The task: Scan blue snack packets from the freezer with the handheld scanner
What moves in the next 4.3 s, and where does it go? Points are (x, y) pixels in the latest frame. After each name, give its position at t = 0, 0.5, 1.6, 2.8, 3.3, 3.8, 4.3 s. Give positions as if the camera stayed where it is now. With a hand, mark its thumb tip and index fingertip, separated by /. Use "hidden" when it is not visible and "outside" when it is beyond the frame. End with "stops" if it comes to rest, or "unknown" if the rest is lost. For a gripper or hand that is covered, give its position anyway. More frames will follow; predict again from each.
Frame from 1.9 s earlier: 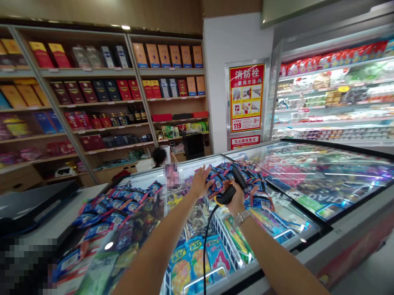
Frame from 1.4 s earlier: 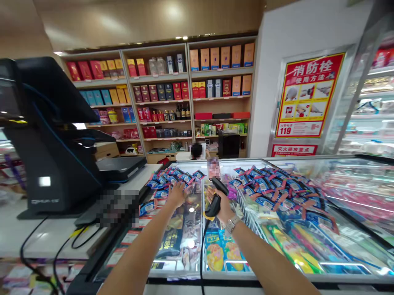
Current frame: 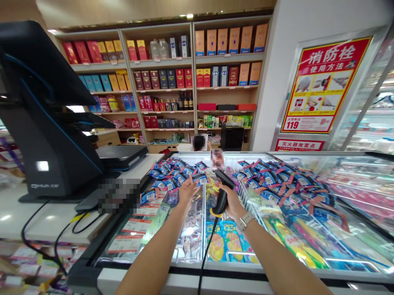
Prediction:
black and yellow handheld barcode scanner: (223, 192) (222, 197) (304, 185) (218, 194) (219, 193) (232, 189) (231, 191)
blue snack packet: (199, 179) (196, 180) (276, 164) hidden hidden hidden hidden
blue snack packet: hidden hidden hidden (184, 183) (181, 180) (218, 188) (221, 195)
left hand: (200, 180)/(196, 181) (195, 179)/(193, 183) (279, 169)/(283, 169) (187, 186)/(183, 177) (176, 179)/(178, 174) (214, 186)/(212, 175) (219, 185)/(220, 183)
right hand: (219, 185)/(219, 185) (213, 195)/(217, 199) (308, 180)/(302, 179) (214, 185)/(215, 187) (215, 185)/(215, 187) (223, 181)/(226, 180) (225, 181)/(226, 183)

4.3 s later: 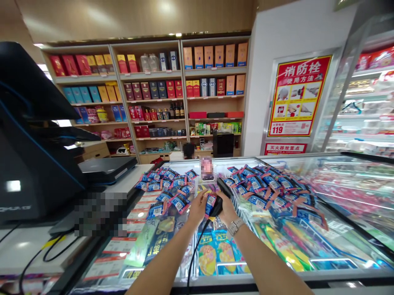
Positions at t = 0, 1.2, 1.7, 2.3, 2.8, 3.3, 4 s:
black and yellow handheld barcode scanner: (220, 199) (215, 204) (215, 204) (266, 193) (265, 193) (218, 196) (212, 202)
blue snack packet: (211, 203) (191, 190) (190, 189) (242, 183) (240, 183) hidden hidden
blue snack packet: hidden hidden hidden hidden hidden (182, 185) (198, 194)
left hand: (208, 194)/(210, 191) (188, 187)/(189, 194) (187, 186)/(188, 194) (239, 178)/(238, 179) (242, 178)/(240, 176) (188, 193)/(190, 188) (197, 199)/(195, 190)
right hand: (214, 188)/(215, 191) (205, 201)/(209, 204) (204, 199)/(209, 206) (264, 184)/(264, 187) (265, 184)/(264, 187) (217, 188)/(216, 189) (206, 193)/(207, 192)

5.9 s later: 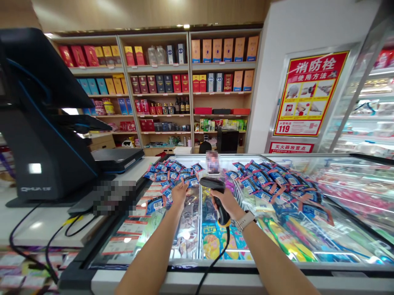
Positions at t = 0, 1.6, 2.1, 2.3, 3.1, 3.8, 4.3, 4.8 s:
black and yellow handheld barcode scanner: (217, 197) (267, 185) (222, 190) (191, 202) (225, 190) (227, 190) (228, 191) (263, 185)
blue snack packet: (191, 181) (247, 168) hidden hidden hidden hidden hidden hidden
blue snack packet: hidden hidden (174, 190) (170, 194) (207, 183) hidden hidden (237, 176)
left hand: (191, 181)/(187, 189) (251, 172)/(248, 164) (173, 193)/(176, 183) (168, 196)/(166, 189) (209, 187)/(206, 187) unknown
right hand: (208, 191)/(212, 197) (267, 179)/(267, 178) (221, 180)/(216, 185) (190, 187)/(187, 195) (223, 181)/(220, 184) unknown

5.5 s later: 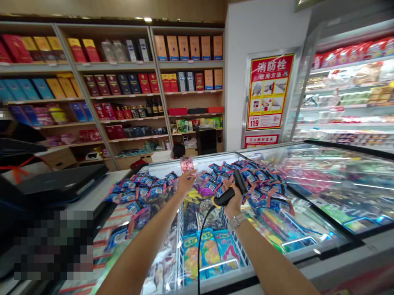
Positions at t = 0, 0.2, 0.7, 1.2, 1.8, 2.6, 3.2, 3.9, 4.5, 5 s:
black and yellow handheld barcode scanner: (231, 190) (216, 196) (152, 237) (182, 212) (178, 217) (225, 196) (263, 191) (234, 191) (184, 204) (185, 204)
blue snack packet: hidden hidden (122, 234) (164, 209) (159, 202) (190, 186) (244, 169) hidden hidden hidden
left hand: (196, 175)/(197, 171) (162, 187)/(164, 183) (128, 238)/(118, 238) (166, 210)/(161, 209) (157, 200)/(154, 204) (187, 188)/(183, 189) (246, 174)/(246, 171) (187, 178)/(190, 174) (139, 190)/(130, 182) (143, 197)/(142, 194)
right hand: (231, 184)/(229, 182) (214, 187)/(214, 189) (144, 223)/(141, 231) (180, 199)/(177, 201) (168, 220)/(178, 232) (221, 186)/(221, 190) (263, 185)/(262, 183) (230, 184)/(232, 184) (179, 198)/(181, 198) (180, 198)/(182, 199)

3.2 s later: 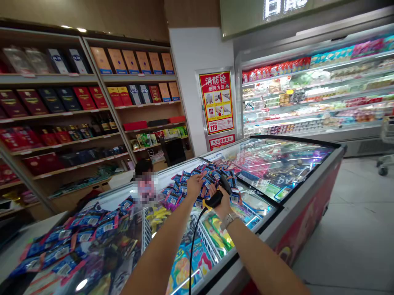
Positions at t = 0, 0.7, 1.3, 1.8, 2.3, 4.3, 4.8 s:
black and yellow handheld barcode scanner: (219, 193) (192, 202) (141, 235) (141, 235) (146, 238) (206, 198) (219, 196)
blue snack packet: hidden hidden hidden (74, 248) (114, 241) hidden (200, 192)
left hand: (204, 180)/(204, 177) (144, 203)/(147, 197) (78, 240)/(64, 233) (82, 247)/(83, 243) (116, 235)/(103, 249) unknown
right hand: (218, 186)/(217, 185) (187, 196)/(189, 195) (133, 230)/(137, 229) (133, 230)/(138, 230) (135, 236)/(141, 232) (203, 190)/(204, 191) (217, 190)/(217, 190)

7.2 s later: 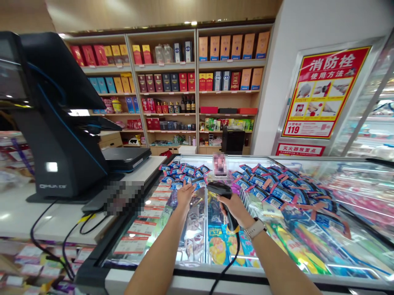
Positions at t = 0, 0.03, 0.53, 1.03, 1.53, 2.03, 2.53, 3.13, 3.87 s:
black and yellow handheld barcode scanner: (224, 200) (224, 200) (226, 199) (249, 198) (271, 202) (236, 191) (200, 195) (224, 195) (217, 199)
blue snack packet: (198, 186) (198, 186) (213, 189) (228, 192) (257, 187) hidden hidden hidden hidden
blue snack packet: hidden hidden hidden hidden hidden (200, 177) (185, 184) (203, 185) (192, 184)
right hand: (215, 197)/(221, 204) (215, 198)/(220, 205) (218, 193)/(219, 197) (245, 188)/(246, 190) (269, 193)/(269, 194) (232, 184)/(233, 182) (196, 188)/(196, 188) (220, 188)/(219, 186) (210, 198)/(215, 206)

